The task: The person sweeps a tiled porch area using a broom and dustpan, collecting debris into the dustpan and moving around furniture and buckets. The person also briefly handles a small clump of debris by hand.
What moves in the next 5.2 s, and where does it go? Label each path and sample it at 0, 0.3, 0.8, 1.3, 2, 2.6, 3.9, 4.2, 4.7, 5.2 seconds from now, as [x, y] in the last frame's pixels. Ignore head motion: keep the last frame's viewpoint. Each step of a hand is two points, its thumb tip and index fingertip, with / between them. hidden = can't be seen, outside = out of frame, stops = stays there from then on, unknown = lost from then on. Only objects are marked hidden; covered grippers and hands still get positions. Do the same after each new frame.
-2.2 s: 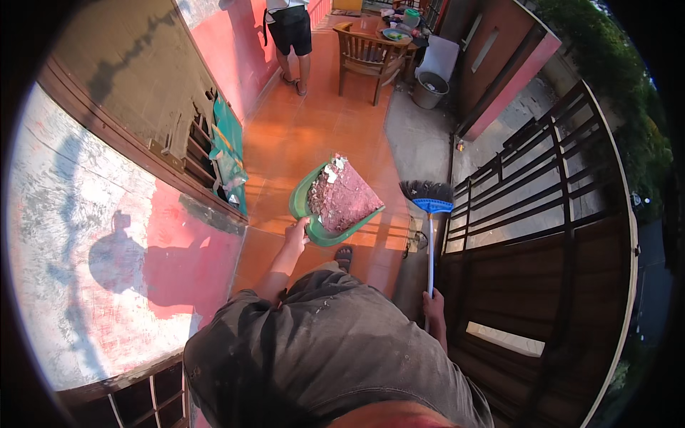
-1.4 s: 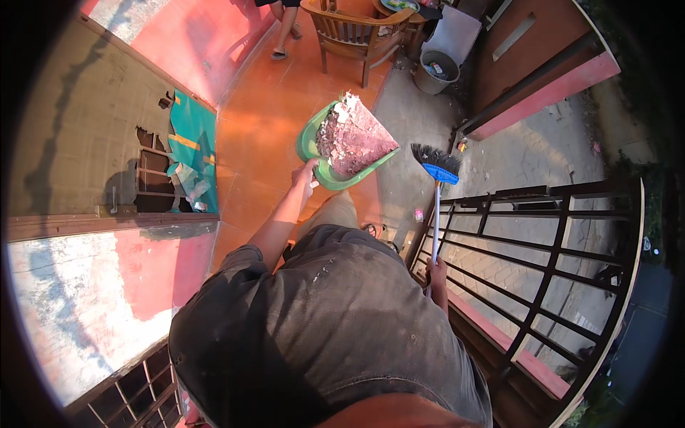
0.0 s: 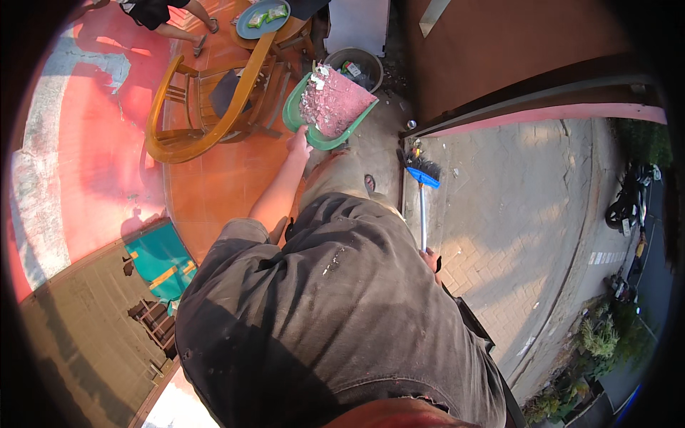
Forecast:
green dustpan: [327, 107] [338, 96] [337, 88] [347, 83] [349, 71] [352, 67] [333, 70] [336, 91] [356, 121] [358, 176]
blue broom with white handle: [422, 186] [427, 188] [410, 191] [411, 178] [417, 178] [418, 196] [403, 225] [361, 248] [332, 301] [323, 322]
left hand: [305, 125]/[303, 128] [318, 107]/[316, 114] [332, 93]/[326, 106] [340, 75]/[334, 86] [345, 65]/[338, 70] [342, 61]/[336, 64] [322, 61]/[316, 61] [333, 72]/[324, 74] [355, 112]/[350, 103] [358, 169]/[356, 155]
right hand: [419, 250]/[418, 253] [418, 254]/[419, 256] [407, 266]/[406, 267] [402, 251]/[402, 251] [394, 248]/[393, 248] [392, 255]/[392, 255] [357, 267]/[355, 268] [309, 277]/[307, 278] [280, 294]/[277, 296] [273, 316]/[271, 316]

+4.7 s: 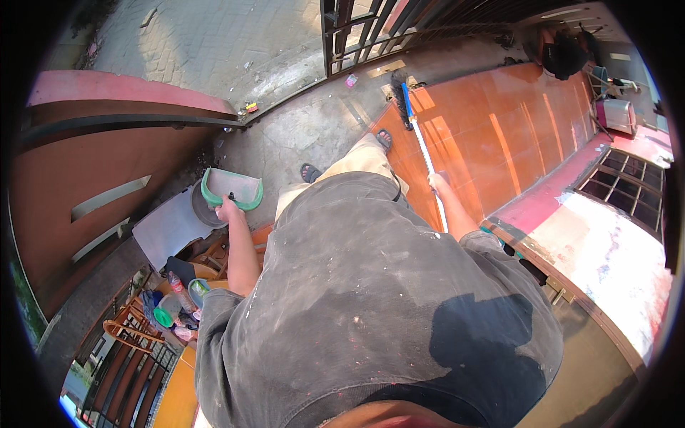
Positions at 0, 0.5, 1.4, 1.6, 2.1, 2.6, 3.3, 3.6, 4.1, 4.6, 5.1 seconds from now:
green dustpan: [232, 188] [269, 162] [428, 65] [474, 60] [540, 86] [556, 89] [577, 112] [572, 111] [570, 103] [578, 126] [577, 118]
blue broom with white handle: [413, 121] [448, 120] [506, 147] [515, 163] [521, 198] [503, 197] [566, 178] [547, 161] [489, 132] [551, 157] [513, 99]
left hand: [225, 194]/[223, 201] [262, 167]/[253, 175] [426, 55]/[419, 49] [476, 52]/[472, 45] [542, 78]/[541, 72] [560, 84]/[559, 77] [580, 108]/[582, 106] [577, 108]/[579, 106] [578, 105]/[579, 101] [586, 129]/[587, 126] [584, 122]/[585, 121]
right hand: [429, 179]/[431, 182] [462, 177]/[463, 179] [486, 183]/[483, 187] [490, 190]/[487, 190] [501, 197]/[501, 197] [498, 189]/[499, 189] [555, 168]/[554, 167] [541, 134]/[541, 132] [493, 110]/[493, 110] [542, 121]/[538, 123] [518, 84]/[520, 82]

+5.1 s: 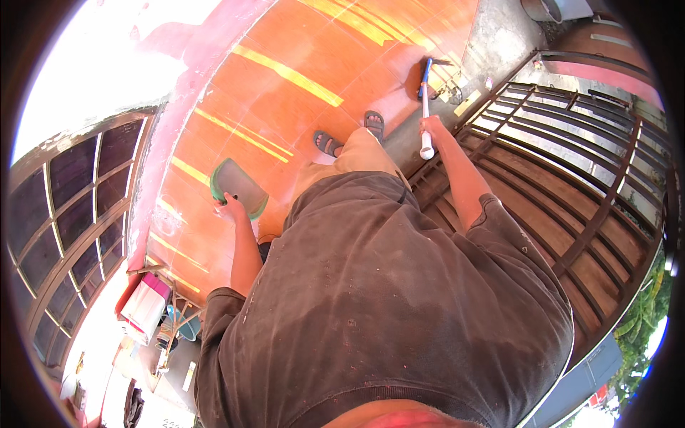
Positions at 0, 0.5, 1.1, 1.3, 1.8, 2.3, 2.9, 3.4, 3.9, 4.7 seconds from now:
green dustpan: [239, 188] [240, 183] [253, 191] [261, 179] [270, 118] [285, 18] [306, 11] [327, 22] [324, 23] [303, 77]
blue broom with white handle: [425, 88] [301, 87] [433, 53] [367, 47] outside outside outside outside outside [321, 5]
left hand: [223, 195]/[219, 203] [226, 190]/[222, 199] [238, 201]/[237, 210] [244, 187]/[243, 198] [254, 119]/[248, 132] [267, 15]/[263, 24] [289, 13]/[290, 23] [306, 20]/[306, 30] [307, 25]/[304, 32] [291, 86]/[290, 93]
right hand: [412, 121]/[416, 122] [352, 128]/[352, 122] [419, 91]/[420, 89] [386, 76]/[385, 81] [389, 35]/[387, 30] [445, 7]/[444, 6] [504, 6]/[503, 4] outside [511, 5]/[510, 4] [388, 8]/[383, 8]

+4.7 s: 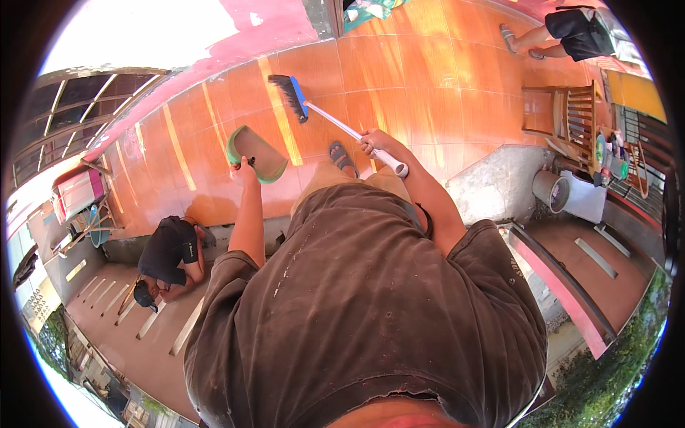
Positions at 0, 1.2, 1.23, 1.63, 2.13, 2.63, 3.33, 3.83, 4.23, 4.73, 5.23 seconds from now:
green dustpan: [258, 154] [266, 186] [269, 184] [258, 159] [251, 127] [235, 123] [232, 134] [243, 111] [241, 101] [244, 106] [241, 108]
blue broom with white handle: [309, 105] [414, 39] [412, 43] [394, 49] [432, 40] [375, 36] [377, 27] [423, 16] [382, 36] [394, 10] [416, 13]
left hand: [244, 157]/[241, 162] [249, 194]/[251, 203] [251, 196]/[253, 206] [242, 171]/[241, 180] [237, 136]/[236, 142] [222, 129]/[220, 135] [221, 136]/[219, 141] [226, 110]/[225, 115] [225, 101]/[224, 106] [228, 106]/[227, 111] [228, 107]/[227, 111]
right hand: [359, 143]/[359, 137] [449, 76]/[450, 78] [449, 83]/[448, 84] [429, 88]/[432, 90] [485, 129]/[481, 130] [421, 120]/[420, 119] [408, 110]/[407, 111] [421, 123]/[420, 123] [402, 112]/[403, 112] [410, 105]/[410, 105] [430, 123]/[427, 123]

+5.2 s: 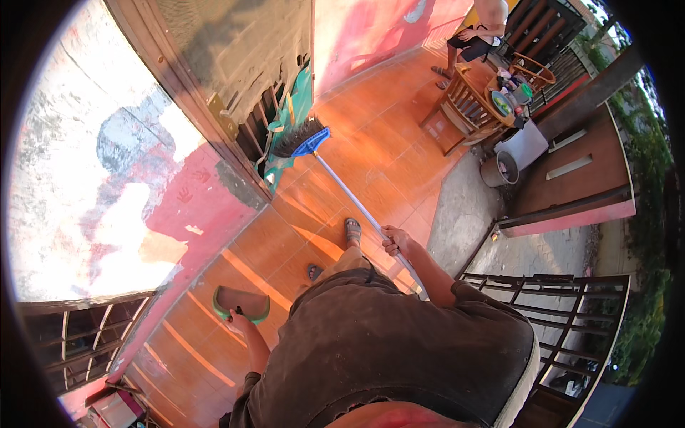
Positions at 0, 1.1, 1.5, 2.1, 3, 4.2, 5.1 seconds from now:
green dustpan: [241, 304] [248, 304] [248, 306] [245, 308] [245, 301] [219, 313] [245, 315]
blue broom with white handle: [317, 156] [299, 162] [317, 154] [327, 188] [299, 166] [243, 255] [287, 237]
left hand: [230, 308]/[231, 311] [234, 311]/[234, 316] [235, 313]/[236, 318] [237, 316]/[237, 320] [236, 307]/[238, 312] [212, 320]/[213, 325] [245, 328]/[249, 334]
right hand: [383, 230]/[381, 231] [368, 224]/[366, 225] [386, 220]/[385, 220] [388, 231]/[390, 233] [381, 206]/[381, 209] [292, 259]/[292, 258] [326, 240]/[329, 241]

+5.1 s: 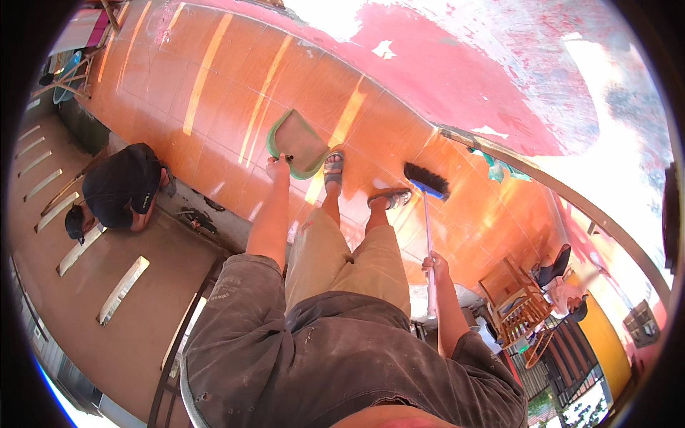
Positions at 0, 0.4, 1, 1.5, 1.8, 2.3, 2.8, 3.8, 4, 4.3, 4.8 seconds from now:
blue broom with white handle: [425, 197] [432, 192] [427, 172] [347, 122] [343, 135] [389, 169] [413, 211] [459, 223] [465, 225] [481, 226] [502, 226]
brown screen door with teal patch: [578, 201] [578, 201] [578, 201] [578, 201] [578, 201] [578, 201] [617, 204] [601, 269] [584, 282] [566, 283] [560, 315]
left hand: [282, 153]/[276, 159] [285, 153]/[280, 157] [293, 155]/[282, 148] [332, 189]/[332, 164] [382, 180]/[388, 177] [399, 156]/[403, 152] [429, 196]/[429, 193] [468, 210]/[471, 212] [481, 208]/[484, 208] [502, 218]/[502, 209] [518, 225]/[518, 219]
right hand: [432, 252]/[431, 257] [440, 266]/[440, 266] [401, 221]/[410, 216] [367, 211]/[368, 188] [414, 208]/[403, 205] [575, 220]/[595, 213] [577, 209]/[586, 206] [556, 277]/[568, 277] [544, 290]/[548, 287] [535, 308]/[538, 301] [540, 359]/[538, 357]

